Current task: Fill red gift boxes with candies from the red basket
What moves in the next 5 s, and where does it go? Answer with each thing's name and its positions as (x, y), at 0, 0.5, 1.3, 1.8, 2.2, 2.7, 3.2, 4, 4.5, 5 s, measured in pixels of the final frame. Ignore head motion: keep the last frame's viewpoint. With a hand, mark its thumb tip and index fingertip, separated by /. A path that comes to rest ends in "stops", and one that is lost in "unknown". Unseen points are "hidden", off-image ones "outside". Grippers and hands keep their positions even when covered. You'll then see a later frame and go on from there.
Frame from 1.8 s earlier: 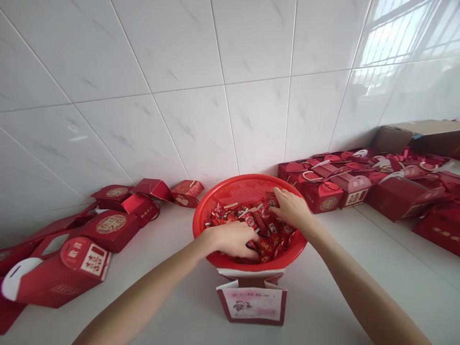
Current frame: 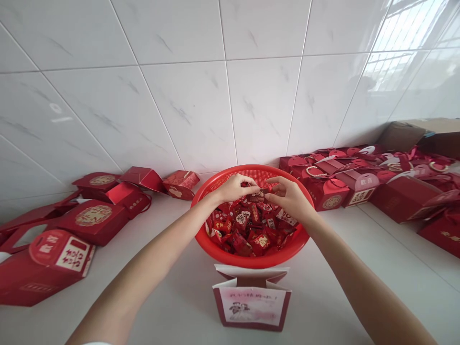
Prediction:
handful of red wrapped candies: (262, 191) (264, 188) (274, 188) (275, 190) (277, 190) (277, 191) (281, 186) (276, 188) (274, 180) (272, 183)
left hand: (262, 189)/(259, 193) (263, 194)/(256, 196) (256, 186)/(258, 184) (255, 214)/(255, 208) (252, 206)/(261, 192) (262, 195)/(261, 178) (278, 181)/(274, 170) (266, 180)/(269, 169) (247, 221)/(257, 222) (248, 223)/(258, 214)
right hand: (265, 194)/(265, 184) (270, 184)/(272, 182) (273, 183)/(278, 181) (273, 184)/(279, 184) (271, 187)/(274, 182) (269, 190)/(270, 182) (274, 182)/(278, 179) (265, 190)/(268, 178) (271, 183)/(278, 178) (268, 186)/(275, 180)

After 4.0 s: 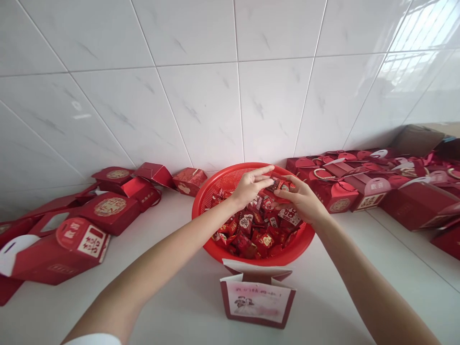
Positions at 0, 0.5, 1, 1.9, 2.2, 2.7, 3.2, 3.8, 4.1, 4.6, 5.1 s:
pink wrapped candy: hidden hidden hidden (255, 180) (253, 185) (259, 188) (267, 184) (272, 178) (272, 178) hidden hidden
left hand: (273, 180)/(276, 169) (252, 219)/(262, 221) (253, 221)/(263, 213) (261, 191)/(264, 173) (260, 177)/(260, 175) (267, 176)/(262, 176) (269, 181)/(270, 170) (271, 180)/(271, 180) (270, 180)/(271, 179) (255, 186)/(260, 184) (261, 228)/(270, 217)
right hand: (272, 190)/(275, 178) (278, 183)/(285, 178) (275, 186)/(281, 180) (279, 184)/(284, 179) (280, 186)/(285, 180) (271, 188)/(276, 185) (273, 187)/(279, 187) (276, 183)/(282, 185) (275, 183)/(281, 186) (278, 187)/(283, 181) (273, 186)/(282, 182)

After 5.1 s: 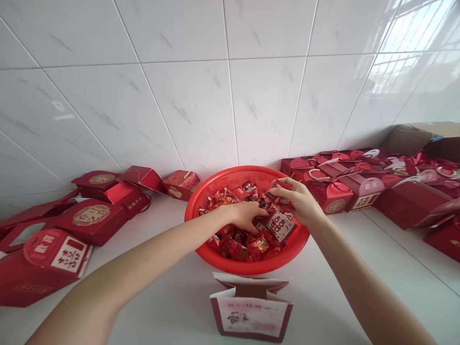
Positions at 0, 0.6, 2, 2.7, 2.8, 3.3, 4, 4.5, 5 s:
left hand: (256, 233)/(266, 220) (256, 207)/(264, 197) (267, 185)/(259, 201) (254, 215)/(253, 213) (256, 215)/(256, 214) (257, 230)/(251, 222) (258, 216)/(255, 209) (252, 213)/(258, 200) (255, 198)/(260, 192)
right hand: (268, 189)/(278, 184) (275, 180)/(276, 180) (275, 180)/(278, 182) (273, 181)/(278, 184) (273, 181)/(278, 184) (273, 181)/(277, 184) (272, 182)/(276, 185) (271, 181)/(276, 186) (277, 175)/(273, 181)

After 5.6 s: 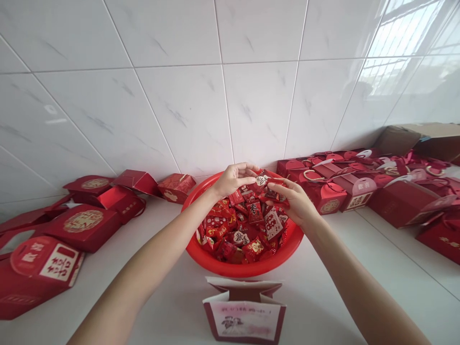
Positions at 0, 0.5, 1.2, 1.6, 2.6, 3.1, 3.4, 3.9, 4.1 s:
left hand: (258, 182)/(259, 172) (260, 177)/(260, 174) (269, 189)/(264, 182) (271, 192)/(265, 184) (256, 243)/(261, 233) (252, 256)/(263, 249) (252, 251)/(259, 250) (252, 253)/(270, 255) (251, 254)/(260, 259)
right hand: (266, 183)/(268, 180) (265, 183)/(268, 184) (267, 178)/(268, 182) (270, 180)/(267, 182) (274, 181)/(277, 180) stops

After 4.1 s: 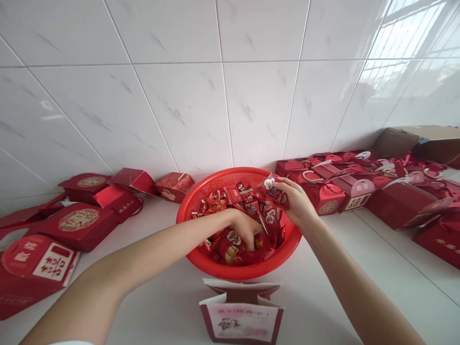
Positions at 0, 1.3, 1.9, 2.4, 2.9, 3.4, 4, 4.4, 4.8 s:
small red and gold wrapped candy: hidden (250, 203) (251, 204) (251, 200) (248, 195) (247, 196) (247, 192) (248, 175) (247, 174)
left hand: (249, 255)/(258, 259) (246, 207)/(254, 199) (248, 217)/(253, 203) (251, 204)/(254, 193) (245, 198)/(249, 195) (241, 200)/(245, 201) (246, 198)/(246, 194) (251, 181)/(250, 174) (254, 182)/(253, 175)

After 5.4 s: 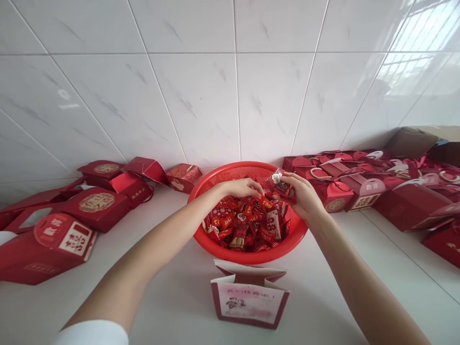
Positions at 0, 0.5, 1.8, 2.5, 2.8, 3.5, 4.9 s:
handful of red wrapped candies: (282, 185) (281, 186) (279, 187) (278, 187) (279, 187) (283, 187) (277, 194)
small red and gold wrapped candy: (264, 200) (266, 202) (248, 176) (246, 175) (246, 173) (269, 169) (264, 186)
left hand: (260, 197)/(262, 199) (268, 197)/(258, 202) (255, 183)/(253, 169) (258, 182)/(256, 171) (260, 175)/(254, 167) (274, 166)/(274, 164) (263, 184)/(259, 174)
right hand: (278, 178)/(281, 175) (277, 177)/(280, 175) (275, 177)/(278, 178) (277, 178)/(278, 178) (276, 177)/(279, 178) (276, 178)/(280, 175) (266, 181)/(269, 182)

